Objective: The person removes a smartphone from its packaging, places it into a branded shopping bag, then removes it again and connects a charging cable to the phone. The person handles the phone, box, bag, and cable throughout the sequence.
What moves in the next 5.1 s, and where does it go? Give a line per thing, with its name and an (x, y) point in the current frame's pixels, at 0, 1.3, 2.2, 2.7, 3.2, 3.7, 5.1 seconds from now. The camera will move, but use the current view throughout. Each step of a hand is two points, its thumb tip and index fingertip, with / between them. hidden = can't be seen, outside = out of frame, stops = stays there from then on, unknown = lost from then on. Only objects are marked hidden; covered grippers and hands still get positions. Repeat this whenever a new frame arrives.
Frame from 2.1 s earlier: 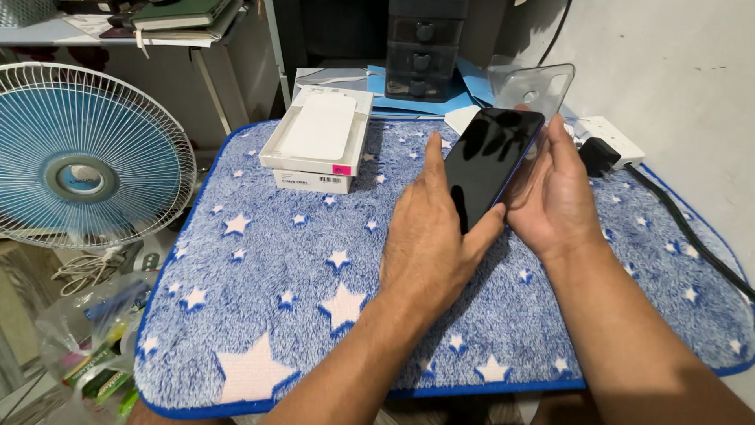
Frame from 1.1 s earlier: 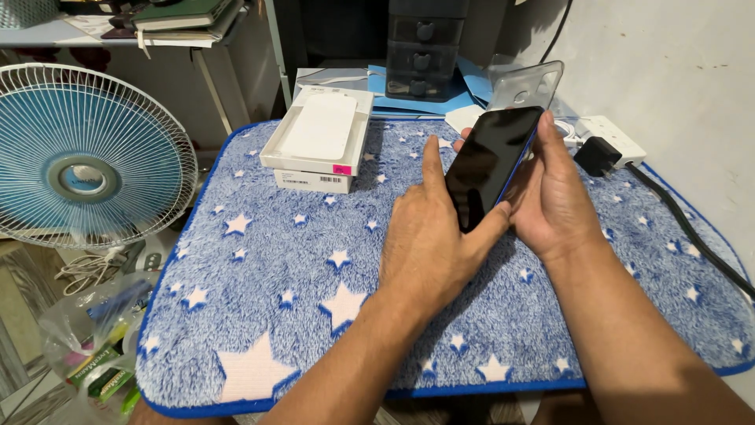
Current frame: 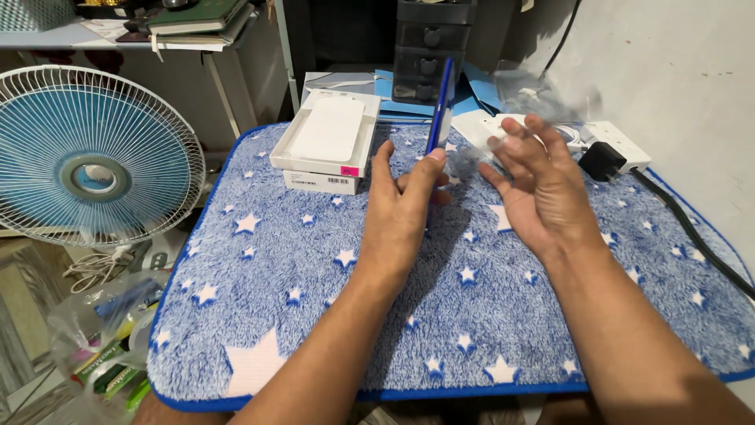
blue smartphone: (440, 128) hidden (443, 172) stops
clear phone case: (510, 136) (551, 145) (525, 177) (519, 179) (526, 152) (532, 162) (522, 152)
left hand: (437, 156)/(388, 145) (482, 149)/(448, 116) (470, 91)/(466, 95) (468, 105)/(465, 101) (391, 43)/(378, 63) (522, 134)/(514, 94) (527, 201)/(489, 162)
right hand: (512, 145)/(529, 117) (580, 119)/(507, 113) (546, 120)/(461, 130) (540, 116)/(462, 127) (564, 117)/(488, 110) (557, 121)/(490, 116) (569, 124)/(515, 109)

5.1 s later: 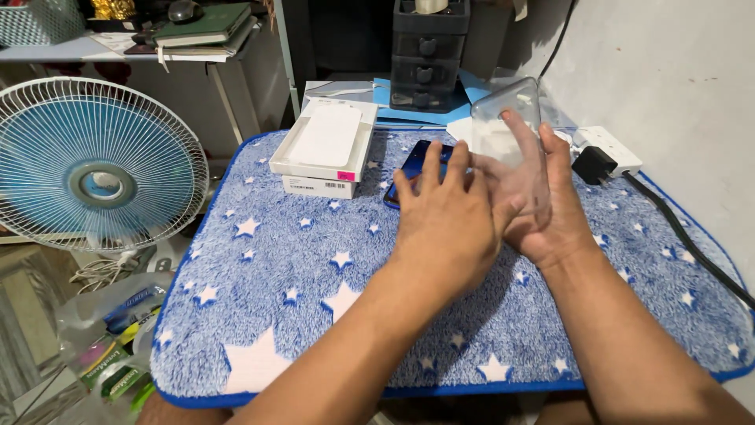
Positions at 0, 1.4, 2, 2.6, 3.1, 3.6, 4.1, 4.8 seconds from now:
clear phone case: (510, 156) (515, 150) (523, 142) (519, 150) (516, 169) (519, 176) (517, 174) (519, 157)
left hand: (514, 203)/(478, 166) (524, 222)/(503, 187) (574, 218)/(566, 193) (527, 134)/(493, 91) (538, 123)/(515, 62) (539, 122)/(507, 55) (533, 128)/(498, 61) (533, 107)/(459, 98)
right hand: (552, 128)/(503, 115) (558, 122)/(512, 106) (565, 128)/(515, 115) (555, 130)/(505, 115) (548, 127)/(492, 129) (545, 123)/(486, 127) (544, 126)/(487, 122) (542, 124)/(489, 112)

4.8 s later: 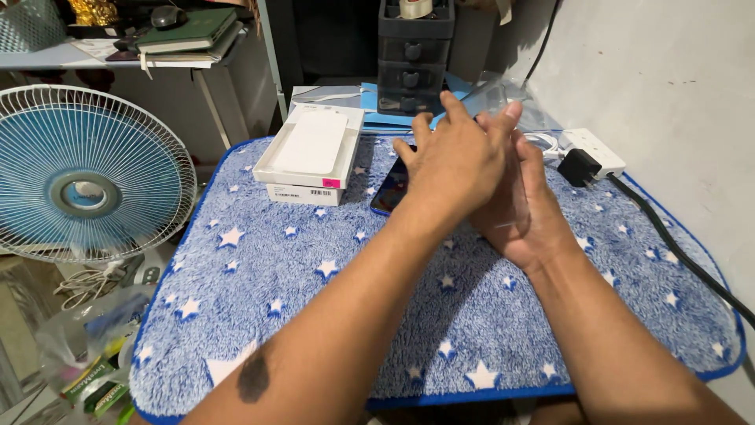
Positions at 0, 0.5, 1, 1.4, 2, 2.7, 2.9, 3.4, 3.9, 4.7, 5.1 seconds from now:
blue smartphone: (395, 184) (395, 184) (395, 184) (395, 184) (395, 184) (395, 184) (395, 184) (395, 184) (416, 176) (445, 142) (455, 145)
clear phone case: (504, 162) (491, 137) (498, 150) (494, 151) (492, 155) (500, 154) (497, 153) (494, 154) (506, 153) (494, 148) (481, 143)
left hand: (517, 111)/(444, 103) (556, 184)/(495, 131) (565, 240)/(538, 202) (535, 231)/(541, 168) (493, 222)/(505, 206) (550, 255)/(537, 198) (519, 248)/(522, 223) (505, 226)/(490, 212) (444, 202)/(404, 157) (459, 174)/(419, 122) (464, 179)/(423, 126)
right hand: (525, 129)/(475, 116) (533, 130)/(485, 111) (538, 129)/(500, 115) (534, 132)/(491, 117) (535, 128)/(487, 117) (542, 132)/(500, 117) (537, 130)/(497, 117) (536, 131)/(492, 116) (552, 134)/(511, 114) (518, 136)/(486, 118) (497, 137)/(465, 127)

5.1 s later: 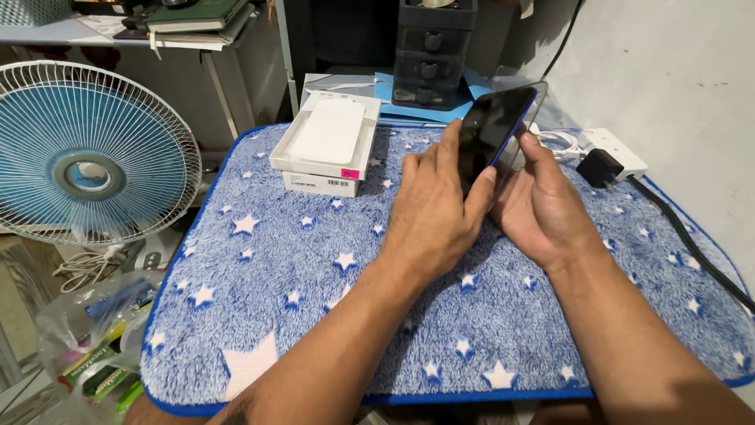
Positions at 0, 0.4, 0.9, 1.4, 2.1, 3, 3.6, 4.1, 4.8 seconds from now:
blue smartphone: (491, 138) (488, 145) (483, 143) (472, 138) (462, 133) (431, 142) (435, 146) (437, 139) (460, 134)
clear phone case: (507, 139) (496, 139) (486, 141) (476, 136) (466, 132) (435, 142) (438, 146) (440, 139) (462, 137)
left hand: (489, 175)/(448, 120) (489, 176)/(443, 123) (489, 176)/(435, 114) (488, 176)/(424, 110) (478, 159)/(413, 114) (399, 123)/(438, 136) (417, 130)/(441, 148) (424, 125)/(447, 155) (473, 168)/(407, 121)
right hand: (524, 133)/(491, 123) (517, 133)/(489, 126) (505, 139)/(480, 120) (499, 146)/(468, 129) (487, 152)/(454, 133) (480, 166)/(455, 143) (455, 187)/(447, 148) (446, 191)/(448, 143) (489, 149)/(455, 149)

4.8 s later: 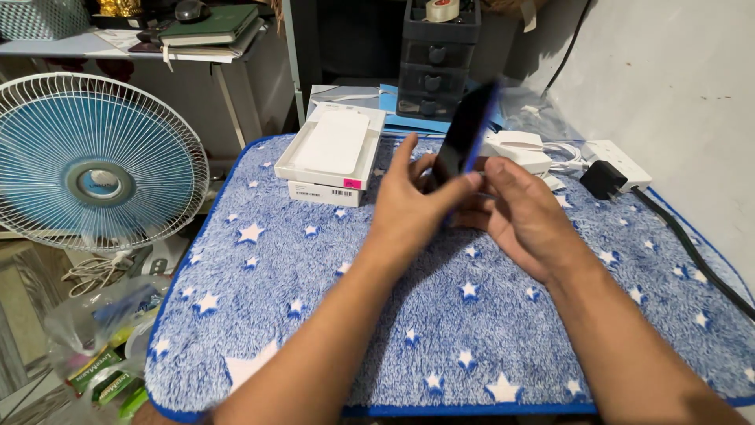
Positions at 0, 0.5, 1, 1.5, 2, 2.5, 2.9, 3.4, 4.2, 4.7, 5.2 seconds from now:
blue smartphone: (464, 146) (474, 155) (472, 157) (467, 159) (477, 160) (486, 154) (484, 157) (480, 159) (484, 170) (489, 173) (504, 193)
clear phone case: (466, 148) (474, 157) (472, 159) (467, 161) (477, 163) (486, 156) (484, 159) (480, 161) (484, 171) (489, 175) (504, 194)
left hand: (477, 179)/(412, 132) (481, 205)/(425, 123) (483, 206)/(423, 125) (485, 208)/(424, 126) (445, 158)/(425, 154) (426, 154)/(443, 180) (429, 159)/(441, 178) (469, 155)/(435, 143) (479, 224)/(437, 155) (480, 232)/(440, 153) (487, 245)/(465, 159)
right hand: (493, 161)/(459, 160) (484, 173)/(462, 180) (484, 174)/(460, 179) (489, 170)/(460, 178) (515, 157)/(481, 161) (522, 152)/(487, 150) (521, 153)/(486, 153) (517, 155)/(484, 157) (566, 150)/(536, 147) (547, 159)/(540, 159) (563, 146)/(541, 147)

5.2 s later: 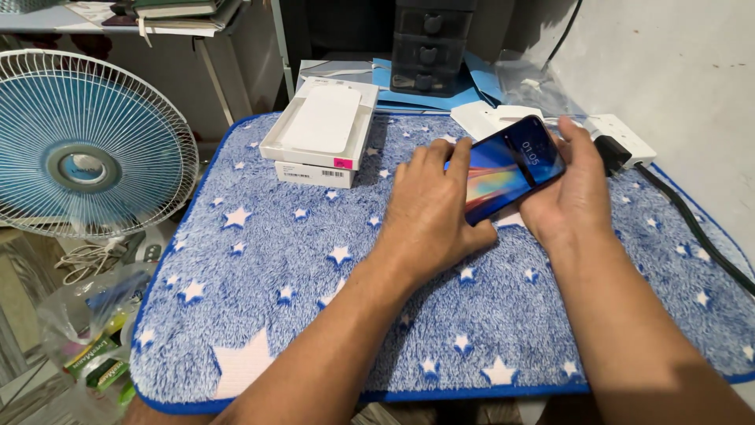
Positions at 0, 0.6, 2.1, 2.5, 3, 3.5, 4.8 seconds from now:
blue smartphone: (503, 171) (505, 174) (533, 156) (537, 156) (515, 155) (498, 127) (455, 95)
clear phone case: (503, 172) (505, 175) (533, 158) (537, 158) (515, 158) (500, 130) (455, 95)
left hand: (484, 226)/(461, 136) (484, 233)/(471, 140) (467, 168)/(474, 187) (472, 174)/(474, 192) (509, 219)/(463, 182) (489, 178)/(467, 177) (386, 106)/(449, 147)
right hand: (566, 120)/(543, 123) (553, 116)/(547, 118) (607, 135)/(529, 108) (607, 133)/(530, 106) (589, 124)/(512, 110) (546, 108)/(504, 97) (525, 126)/(503, 87)

